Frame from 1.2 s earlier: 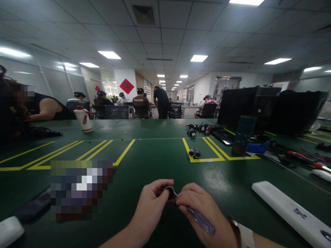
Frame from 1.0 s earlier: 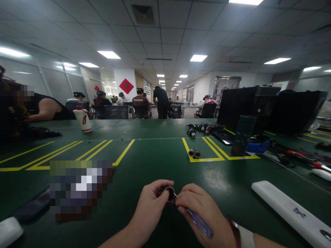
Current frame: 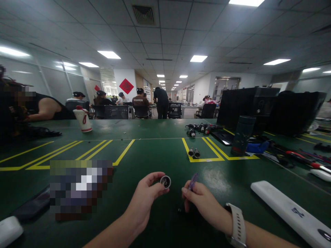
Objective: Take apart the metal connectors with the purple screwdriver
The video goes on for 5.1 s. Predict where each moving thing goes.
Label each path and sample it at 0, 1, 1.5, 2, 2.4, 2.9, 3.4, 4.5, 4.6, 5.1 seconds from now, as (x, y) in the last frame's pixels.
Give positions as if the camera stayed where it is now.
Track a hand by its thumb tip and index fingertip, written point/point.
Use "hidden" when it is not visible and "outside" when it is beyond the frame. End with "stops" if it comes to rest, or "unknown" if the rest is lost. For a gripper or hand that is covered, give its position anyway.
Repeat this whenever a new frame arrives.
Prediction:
purple screwdriver: (191, 184) (198, 207) (197, 215) (195, 221) (194, 220) (198, 221) (197, 224) (213, 155) (213, 154) (199, 154)
round metal connector: (165, 182) (170, 190) (172, 191) (172, 193) (173, 193) (173, 193) (173, 194) (211, 156) (211, 154) (203, 152)
left hand: (165, 185)/(166, 175) (172, 192)/(175, 183) (173, 192)/(176, 184) (173, 192)/(178, 185) (173, 192)/(177, 184) (174, 192)/(177, 184) (173, 193)/(178, 185) (178, 196)/(179, 186) (179, 198)/(180, 187) (181, 201)/(184, 194)
right hand: (180, 188)/(182, 198) (182, 202)/(179, 209) (182, 208)/(175, 211) (182, 211)/(174, 214) (182, 208)/(175, 212) (183, 210)/(176, 213) (182, 210)/(176, 215) (215, 156)/(209, 152) (216, 155)/(210, 152) (196, 154)/(195, 150)

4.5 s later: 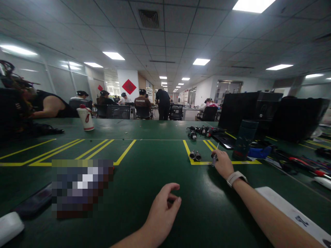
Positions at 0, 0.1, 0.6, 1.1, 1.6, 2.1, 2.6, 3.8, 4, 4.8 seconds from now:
purple screwdriver: (214, 158) (215, 157) (200, 156) (203, 167) (186, 193) (193, 181) (197, 176) (191, 185) (190, 185) (192, 193)
round metal connector: (215, 158) (215, 157) (205, 143) stops
round metal connector: (198, 156) (198, 156) (198, 155) (198, 167) (169, 198) (171, 193) (170, 190) (169, 187) (169, 188) (168, 184)
left hand: (179, 198)/(180, 188) (180, 200)/(181, 189) (182, 203)/(185, 196) (181, 205)/(183, 191) (180, 204)/(184, 184) (171, 199)/(180, 182) (165, 198)/(178, 185) (170, 193)/(172, 178) (170, 193)/(172, 178) (168, 191)/(170, 175)
right hand: (216, 159)/(211, 155) (218, 158)/(212, 154) (197, 157)/(197, 153) (195, 166)/(199, 164) (173, 192)/(180, 188) (184, 180)/(185, 181) (188, 173)/(183, 178) (180, 186)/(178, 196) (179, 186)/(179, 197) (180, 190)/(174, 193)

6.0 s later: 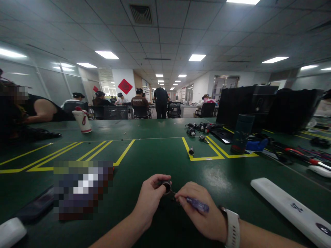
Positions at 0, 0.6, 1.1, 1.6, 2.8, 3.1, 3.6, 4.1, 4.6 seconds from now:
purple screwdriver: (194, 203) (190, 186) (198, 178) (193, 197) (193, 190) (193, 194) (189, 208) (190, 207) (190, 187)
left hand: (170, 185)/(171, 178) (170, 184)/(169, 176) (168, 185)/(168, 175) (170, 186)/(171, 177) (170, 185)/(170, 177) (169, 185)/(169, 177) (171, 185)/(170, 178) (170, 184)/(170, 178) (167, 183)/(164, 174)
right hand: (181, 199)/(176, 204) (183, 193)/(182, 203) (186, 177)/(183, 182) (181, 193)/(173, 195) (178, 187)/(174, 188) (179, 190)/(173, 191) (179, 202)/(168, 197) (179, 201)/(171, 200) (178, 189)/(176, 195)

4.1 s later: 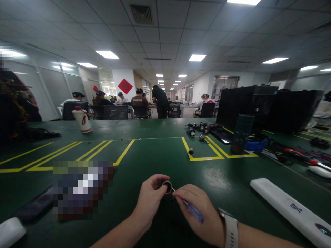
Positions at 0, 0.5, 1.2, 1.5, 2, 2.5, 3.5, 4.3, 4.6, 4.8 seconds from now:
purple screwdriver: (190, 207) (189, 187) (196, 177) (193, 190) (192, 198) (190, 202) (190, 206) (192, 180) (206, 158) (204, 158)
round metal connector: (167, 187) (165, 181) (166, 180) (169, 183) (167, 185) (168, 186) (167, 187) (186, 169) (204, 156) (203, 154)
left hand: (170, 184)/(169, 178) (167, 183)/(164, 174) (166, 183)/(166, 174) (169, 185)/(170, 176) (169, 183)/(171, 178) (170, 184)/(171, 178) (169, 184)/(171, 178) (175, 188)/(173, 177) (178, 192)/(177, 184) (178, 192)/(177, 184)
right hand: (179, 201)/(171, 200) (178, 189)/(176, 195) (184, 178)/(181, 183) (180, 188)/(174, 190) (179, 193)/(170, 193) (179, 197)/(169, 194) (179, 200)/(168, 195) (190, 175)/(185, 171) (209, 159)/(202, 156) (205, 158)/(201, 153)

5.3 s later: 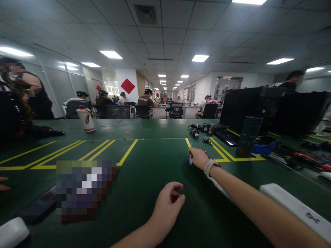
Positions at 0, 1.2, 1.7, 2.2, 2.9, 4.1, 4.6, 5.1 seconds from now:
purple screwdriver: (191, 159) (203, 181) (203, 192) (205, 191) (204, 189) (201, 202) (202, 202) (206, 220)
round metal connector: (193, 153) (177, 190) (171, 188) (170, 188) (171, 189) (176, 193) stops
left hand: (184, 196)/(184, 187) (173, 214)/(189, 203) (170, 193)/(171, 178) (170, 191)/(171, 178) (169, 192)/(169, 178) (175, 195)/(176, 181) stops
right hand: (187, 155)/(187, 153) (193, 179)/(189, 180) (194, 198)/(191, 199) (196, 201)/(195, 203) (194, 193)/(193, 194) (192, 210)/(182, 218) (195, 212)/(180, 214) (191, 224)/(192, 227)

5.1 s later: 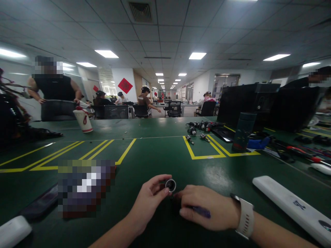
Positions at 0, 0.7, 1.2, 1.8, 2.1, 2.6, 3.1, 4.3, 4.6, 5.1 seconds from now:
purple screwdriver: (198, 210) (199, 192) (202, 190) (196, 218) (194, 224) (191, 231) (200, 205) (199, 207) (194, 218) (193, 225)
round metal connector: (170, 185) (169, 184) (167, 183) (168, 190) (168, 192) (168, 195) (163, 189) (165, 186) (168, 190) (166, 191)
left hand: (172, 189)/(173, 176) (170, 187)/(171, 175) (168, 187)/(168, 174) (171, 191)/(171, 182) (171, 193)/(171, 186) (170, 194)/(171, 187) (166, 187)/(167, 180) (167, 189)/(168, 177) (169, 195)/(171, 182) (168, 194)/(168, 185)
right hand: (184, 214)/(185, 217) (188, 204)/(184, 203) (184, 190)/(183, 191) (183, 203)/(176, 204) (183, 206)/(176, 209) (185, 210)/(175, 214) (185, 198)/(181, 205) (182, 199)/(179, 203) (180, 206)/(174, 208) (181, 209)/(174, 213)

